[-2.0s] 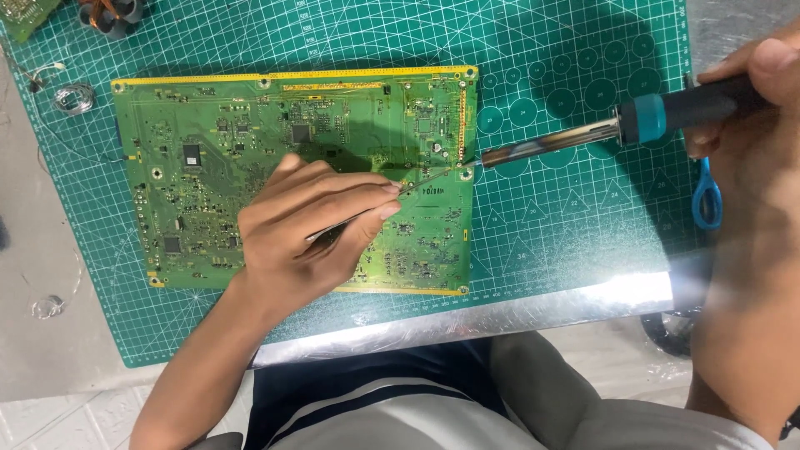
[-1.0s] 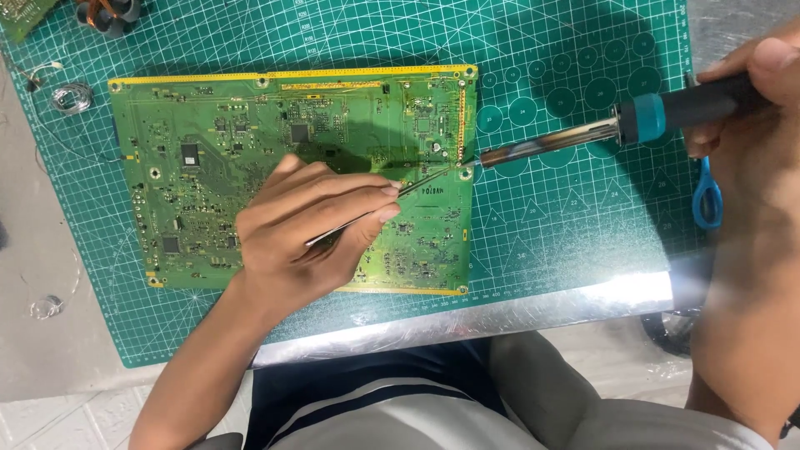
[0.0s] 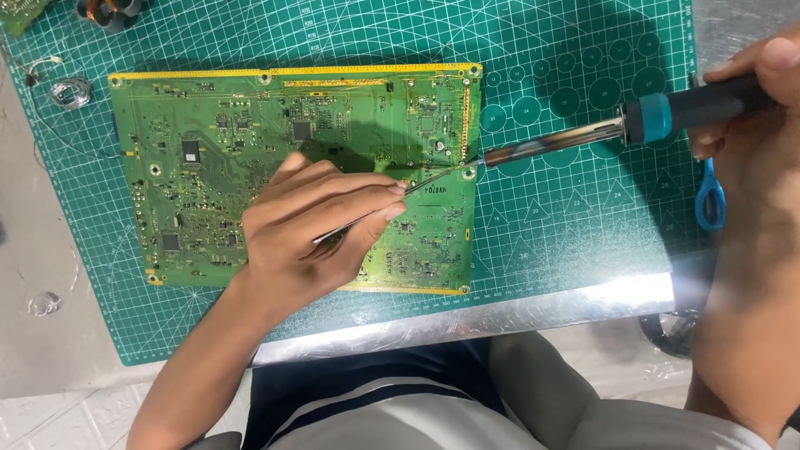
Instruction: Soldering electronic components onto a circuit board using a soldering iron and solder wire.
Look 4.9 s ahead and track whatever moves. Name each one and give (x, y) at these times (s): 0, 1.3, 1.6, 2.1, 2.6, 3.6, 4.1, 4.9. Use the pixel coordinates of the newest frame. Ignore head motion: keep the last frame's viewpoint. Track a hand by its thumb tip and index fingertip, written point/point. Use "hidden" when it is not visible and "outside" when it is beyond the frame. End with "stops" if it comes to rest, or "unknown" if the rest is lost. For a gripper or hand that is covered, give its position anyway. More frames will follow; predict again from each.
teal and black soldering iron: (645, 119) (655, 120) (649, 119) (647, 120) (646, 120) (663, 121) stops
right hand: (768, 57)/(716, 76) (774, 57)/(724, 78) (774, 52)/(717, 79) (766, 56)/(717, 81) (766, 55)/(717, 81) (783, 57)/(737, 77) stops

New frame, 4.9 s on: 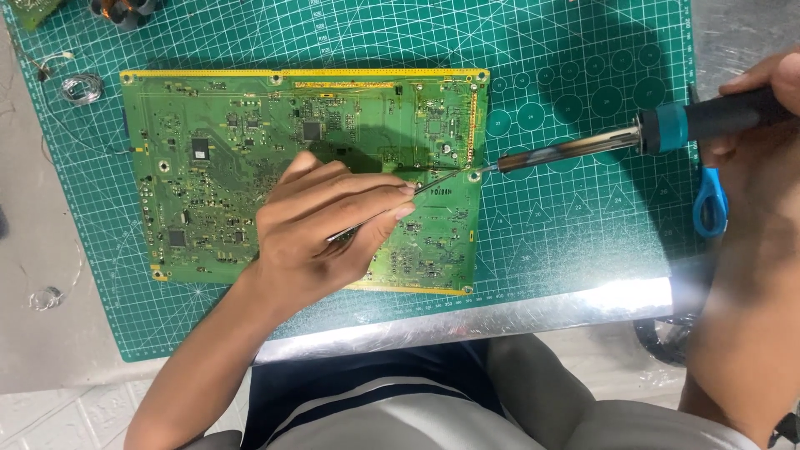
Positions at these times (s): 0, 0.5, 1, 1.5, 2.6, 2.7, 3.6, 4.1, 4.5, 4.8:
teal and black soldering iron: (661, 129) (720, 89) outside outside outside outside outside outside outside outside
metal tweezers: (390, 206) (367, 210) (282, 207) (254, 201) (255, 193) (253, 194) (242, 192) (227, 189) (218, 196) (179, 200)
left hand: (408, 210)/(410, 201) (391, 206)/(395, 201) (319, 199)/(318, 189) (273, 179)/(259, 180) (274, 183)/(265, 175) (274, 183)/(262, 175) (266, 180)/(252, 171) (257, 171)/(238, 174) (246, 183)/(225, 180) (207, 187)/(186, 177)
right hand: (774, 68)/(733, 89) outside/(798, 60) outside outside outside outside outside outside outside outside

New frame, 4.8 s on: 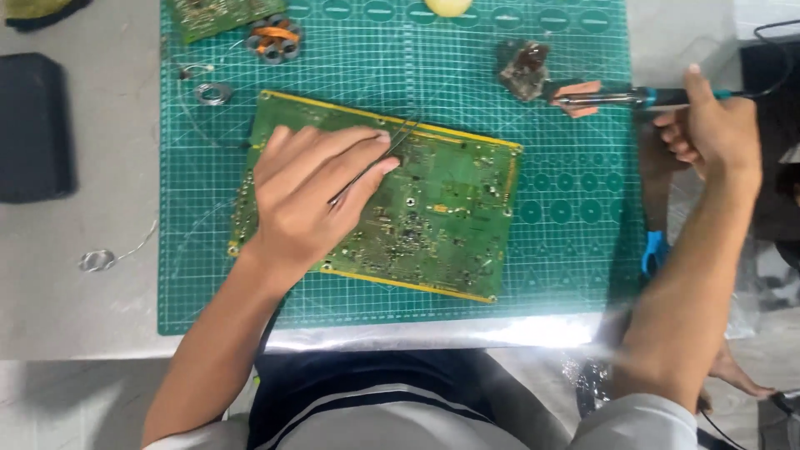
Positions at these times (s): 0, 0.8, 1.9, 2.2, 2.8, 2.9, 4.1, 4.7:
teal and black soldering iron: (645, 96) (614, 102) stops
metal tweezers: (372, 162) hidden (538, 204) (539, 199) (535, 193) (536, 194) (554, 174) (512, 239)
left hand: (395, 158)/(384, 148) (335, 273)/(333, 273) (203, 231)/(198, 235) (181, 223)/(184, 226) (112, 154)/(120, 180) (114, 152)/(119, 180) (160, 125)/(159, 133) (331, 161)/(336, 149)
right hand: (692, 67)/(662, 123) (555, 234)/(530, 219) (541, 210)/(535, 188) (550, 203)/(542, 181) (536, 197)/(527, 182) (536, 196)/(526, 184) (510, 191)/(509, 196) (515, 200)/(492, 209)

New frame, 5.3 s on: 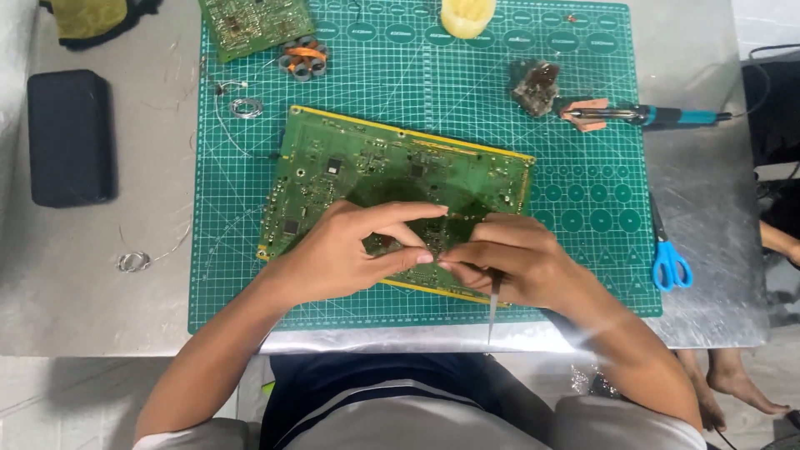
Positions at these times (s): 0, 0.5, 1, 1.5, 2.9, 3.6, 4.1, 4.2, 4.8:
metal tweezers: (495, 294) (538, 252) (515, 256) (512, 261) (485, 275) (494, 270) (485, 288) (486, 288) (503, 276)
short thin copper wire: (438, 259) (467, 214) (440, 223) (440, 231) (439, 232) (436, 212) (437, 231) (438, 232) (442, 223)
left hand: (425, 260)/(444, 210) (395, 211)/(400, 189) (415, 221)/(416, 218) (419, 222)/(420, 223) (423, 231)/(423, 233) (410, 214)/(407, 221) (426, 229)/(424, 233) (428, 231)/(424, 234) (417, 222)/(416, 226)
right hand: (447, 261)/(445, 259) (484, 217)/(485, 217) (464, 230)/(465, 226) (460, 235)/(461, 230) (451, 232)/(454, 226) (455, 224)/(463, 216) (447, 235)/(446, 227) (448, 236)/(448, 228) (472, 218)/(471, 217)

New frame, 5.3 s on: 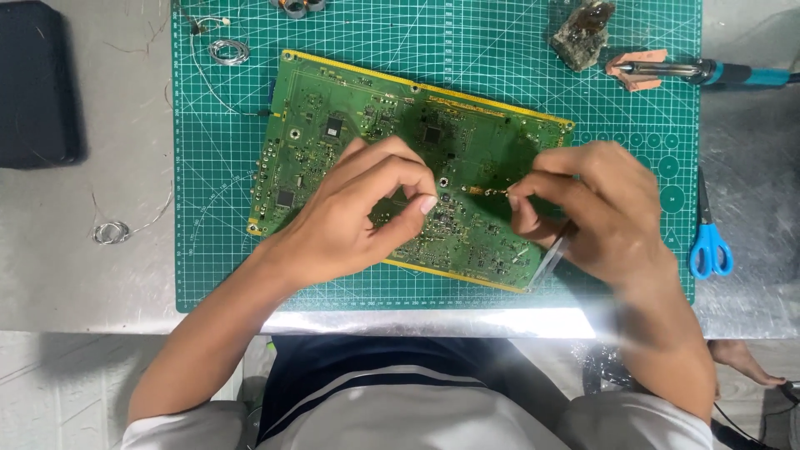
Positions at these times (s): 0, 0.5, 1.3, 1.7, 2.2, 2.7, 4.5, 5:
metal tweezers: (552, 254) (576, 247) (596, 213) (562, 317) (499, 421) (521, 440) (591, 240) (591, 240)
short thin copper wire: (475, 191) (481, 189) (417, 182) (420, 256) (425, 345) (427, 372) hidden hidden
left hand: (430, 199)/(427, 202) (437, 204)/(448, 185) (384, 197)/(388, 184) (328, 314)/(337, 318) (411, 342)/(410, 334) (406, 359)/(403, 362) (194, 147)/(203, 135) (194, 66)/(192, 46)
right hand: (518, 187)/(520, 184) (533, 191)/(536, 186) (561, 163)/(557, 139) (490, 286)/(488, 255) (444, 364)/(437, 339) (456, 385)/(446, 363) unknown

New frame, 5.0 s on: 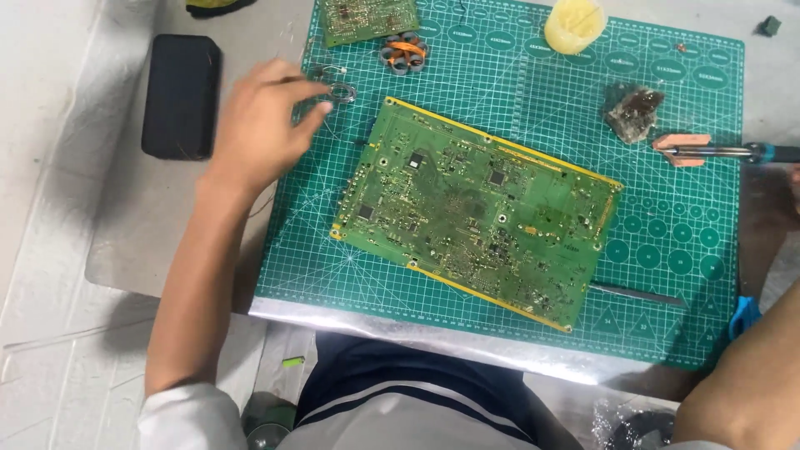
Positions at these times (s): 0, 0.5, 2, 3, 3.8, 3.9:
teal and black soldering iron: hidden (773, 167) (616, 245) (598, 297) stops
coil of silver solder wire: (339, 94) (356, 79) (509, 218) (483, 262) stops
left hand: (328, 105)/(327, 90) (343, 84)/(342, 78) (522, 231)/(493, 240) (503, 278)/(474, 271) stops

